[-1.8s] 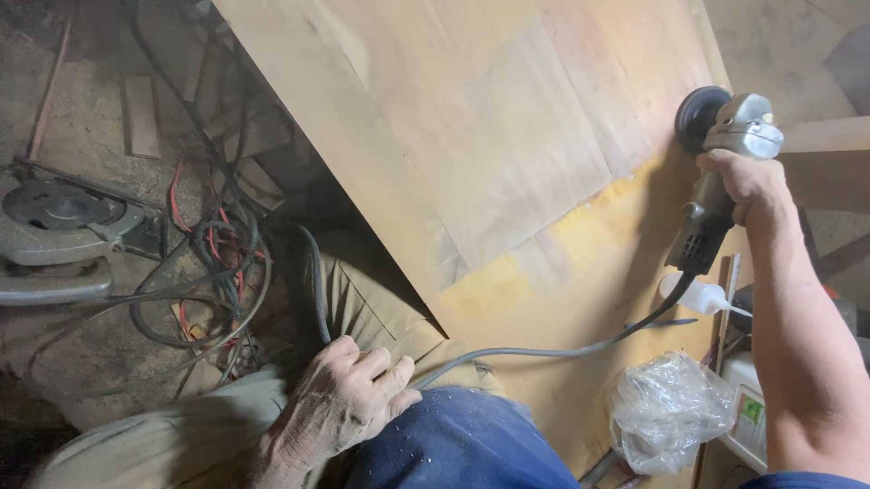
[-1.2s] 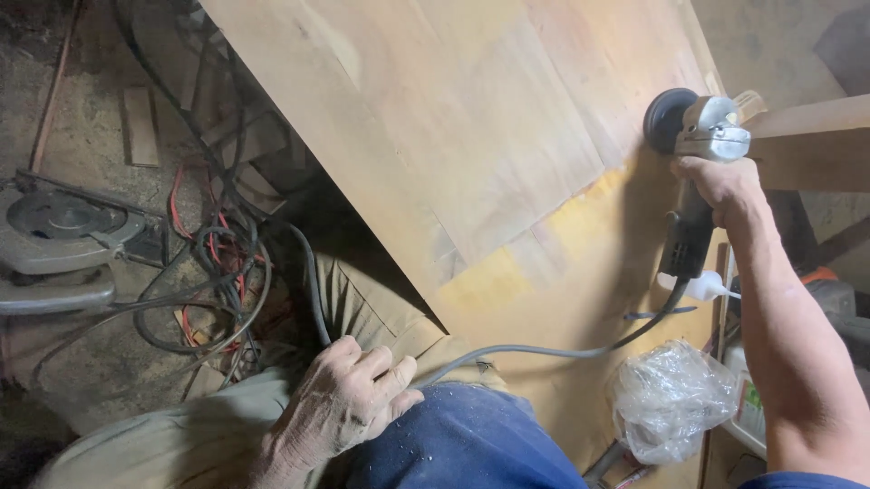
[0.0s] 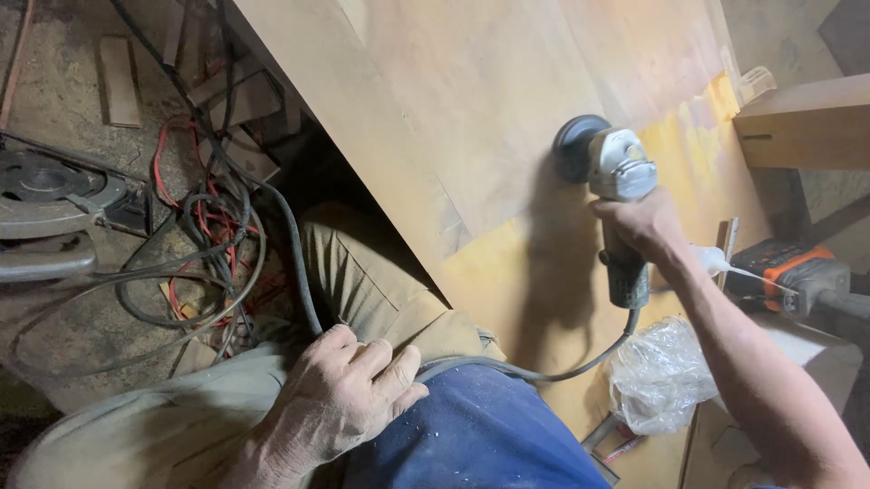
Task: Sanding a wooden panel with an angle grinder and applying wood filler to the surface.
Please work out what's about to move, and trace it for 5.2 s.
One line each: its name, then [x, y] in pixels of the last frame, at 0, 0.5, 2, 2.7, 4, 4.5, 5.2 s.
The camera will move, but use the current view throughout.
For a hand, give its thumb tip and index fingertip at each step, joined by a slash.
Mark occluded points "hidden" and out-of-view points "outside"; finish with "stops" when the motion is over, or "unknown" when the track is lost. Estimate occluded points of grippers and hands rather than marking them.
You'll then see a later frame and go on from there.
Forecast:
corded angle grinder: [623, 211] [540, 253] [517, 233] [488, 177] [522, 4] [529, 39] [605, 132]
left hand: [433, 387]/[413, 350] [435, 386]/[414, 348] [436, 379]/[410, 362] [426, 368]/[384, 373] [370, 118]/[339, 116] [349, 98]/[335, 120] [342, 101]/[330, 113]
right hand: [595, 208]/[605, 201] [525, 258]/[529, 231] [497, 242]/[499, 223] [457, 183]/[477, 173] [479, 11]/[504, 6] [490, 48]/[513, 43] [568, 132]/[587, 130]

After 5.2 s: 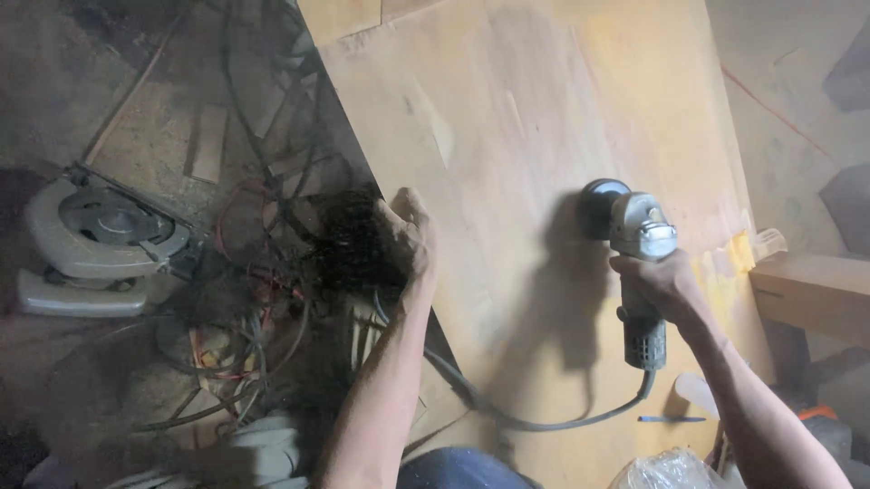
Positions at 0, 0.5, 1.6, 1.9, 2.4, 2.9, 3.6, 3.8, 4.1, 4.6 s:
corded angle grinder: [642, 272] [603, 103] [689, 179] [645, 72] [667, 250] [662, 116] [723, 253] [705, 166] [665, 75] [638, 48]
left hand: [408, 198]/[393, 204] [416, 198]/[381, 209] [402, 195]/[371, 207] [404, 193]/[386, 207] [402, 193]/[372, 206] [398, 198]/[365, 212] [401, 192]/[384, 211] [400, 196]/[374, 210] [404, 197]/[397, 216] [405, 199]/[380, 209]
right hand: [609, 266]/[625, 265] [579, 96]/[587, 94] [668, 163]/[686, 130] [623, 59]/[631, 54] [637, 237]/[654, 238] [634, 99]/[651, 90] [699, 231]/[710, 227] [683, 151]/[697, 128] [637, 60]/[649, 42] [612, 38]/[626, 27]

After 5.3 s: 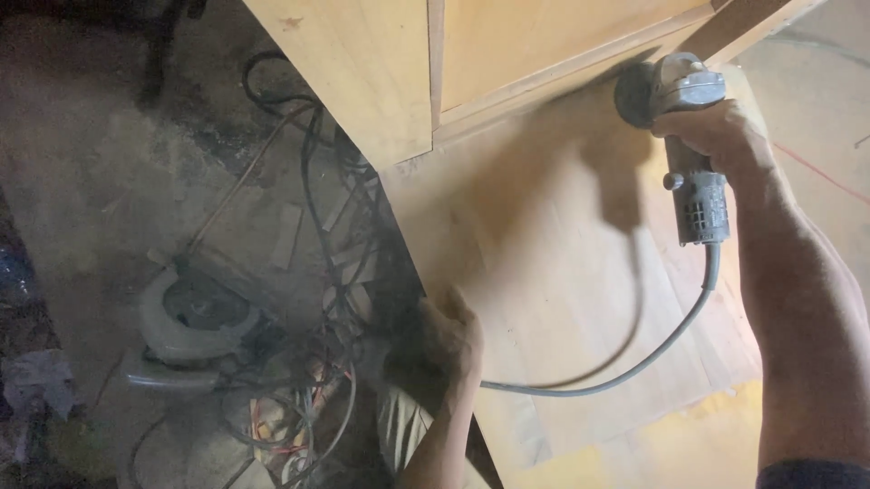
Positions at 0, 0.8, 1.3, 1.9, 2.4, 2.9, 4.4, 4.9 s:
corded angle grinder: [688, 139] [787, 315] [731, 260] [697, 150] [659, 168] [555, 204] [626, 182] [614, 214]
right hand: [658, 129]/[671, 103] [751, 291]/[776, 284] [699, 243]/[723, 216] [657, 133]/[692, 95] [607, 169]/[641, 144] [512, 206]/[537, 191] [580, 175]/[616, 172] [570, 209]/[599, 207]

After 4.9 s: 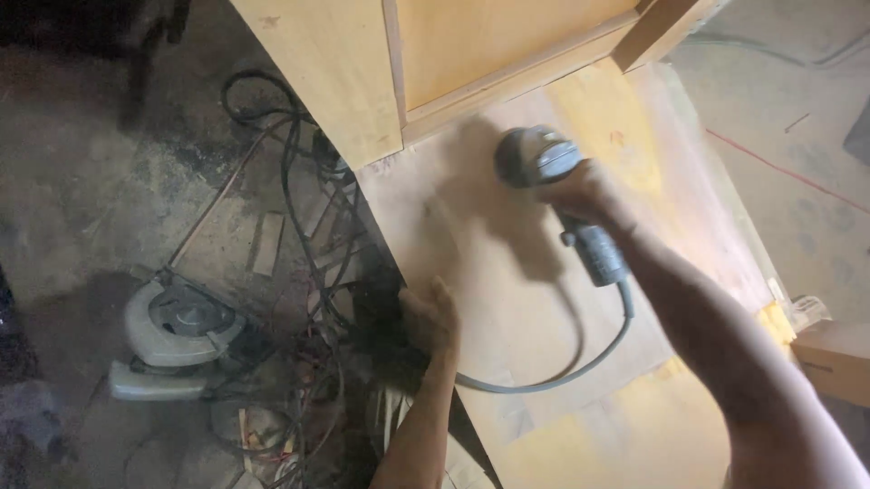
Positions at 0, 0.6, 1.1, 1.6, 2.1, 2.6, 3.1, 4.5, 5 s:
corded angle grinder: [571, 200] [623, 208] [511, 269] [575, 265] [560, 295] [548, 323] [545, 294] [564, 442] [548, 281]
left hand: [433, 280]/[409, 289] [426, 286]/[411, 291] [430, 285]/[405, 290] outside/[447, 472] [599, 391]/[572, 366] outside [418, 401]/[419, 365] outside [551, 347]/[549, 347]
right hand: [531, 197]/[558, 195] [588, 199]/[608, 200] [485, 270]/[498, 263] [548, 263]/[558, 253] [531, 293]/[543, 293] [522, 316]/[535, 313] [522, 285]/[535, 283] [551, 430]/[556, 431] [524, 256]/[542, 273]

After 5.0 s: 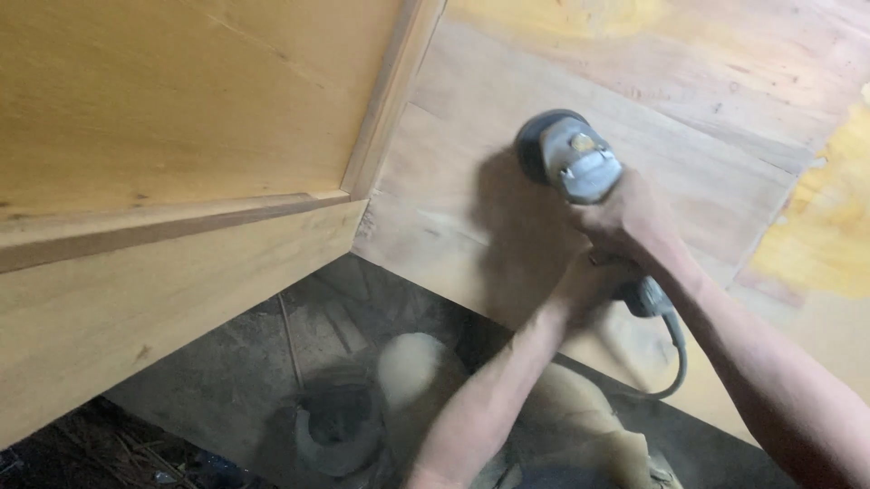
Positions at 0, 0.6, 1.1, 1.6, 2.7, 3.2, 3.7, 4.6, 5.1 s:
corded angle grinder: [601, 208] [486, 161] [652, 258] [754, 258] [792, 274] [518, 221] [747, 330] [695, 390] [501, 325]
left hand: [648, 266]/[645, 261] [543, 211]/[547, 209] [685, 318]/[689, 322] [784, 336]/[770, 326] [810, 355]/[811, 341] [565, 264]/[573, 262] [756, 396]/[750, 387] [713, 454]/[715, 445] [581, 400]/[585, 384]
right hand: [558, 215]/[589, 210] [483, 147]/[485, 169] [623, 269]/[660, 252] [723, 259]/[734, 262] [745, 267]/[774, 266] [536, 214]/[534, 223] [705, 330]/[730, 320] [647, 394]/[679, 383] [503, 336]/[519, 323]

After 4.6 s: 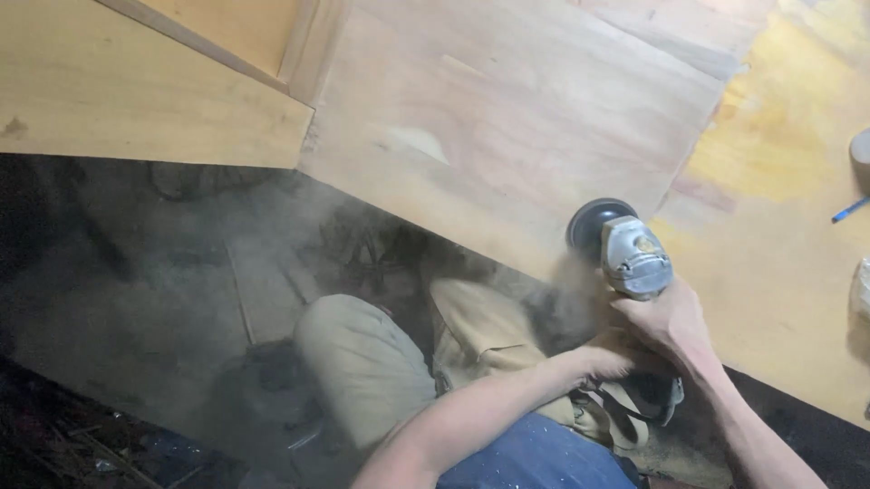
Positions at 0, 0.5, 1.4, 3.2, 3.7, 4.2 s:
corded angle grinder: [642, 299] [456, 244] [763, 343] [316, 385] [273, 385] [230, 310]
left hand: [659, 363]/[662, 357] [536, 318]/[541, 307] [656, 426]/[688, 362] [366, 445]/[313, 430] [326, 434]/[310, 428] [250, 319]/[268, 318]
right hand: [595, 295]/[626, 287] [457, 248]/[473, 236] [788, 347]/[759, 309] [407, 228]/[437, 155] [387, 238]/[399, 168] [418, 238]/[409, 181]

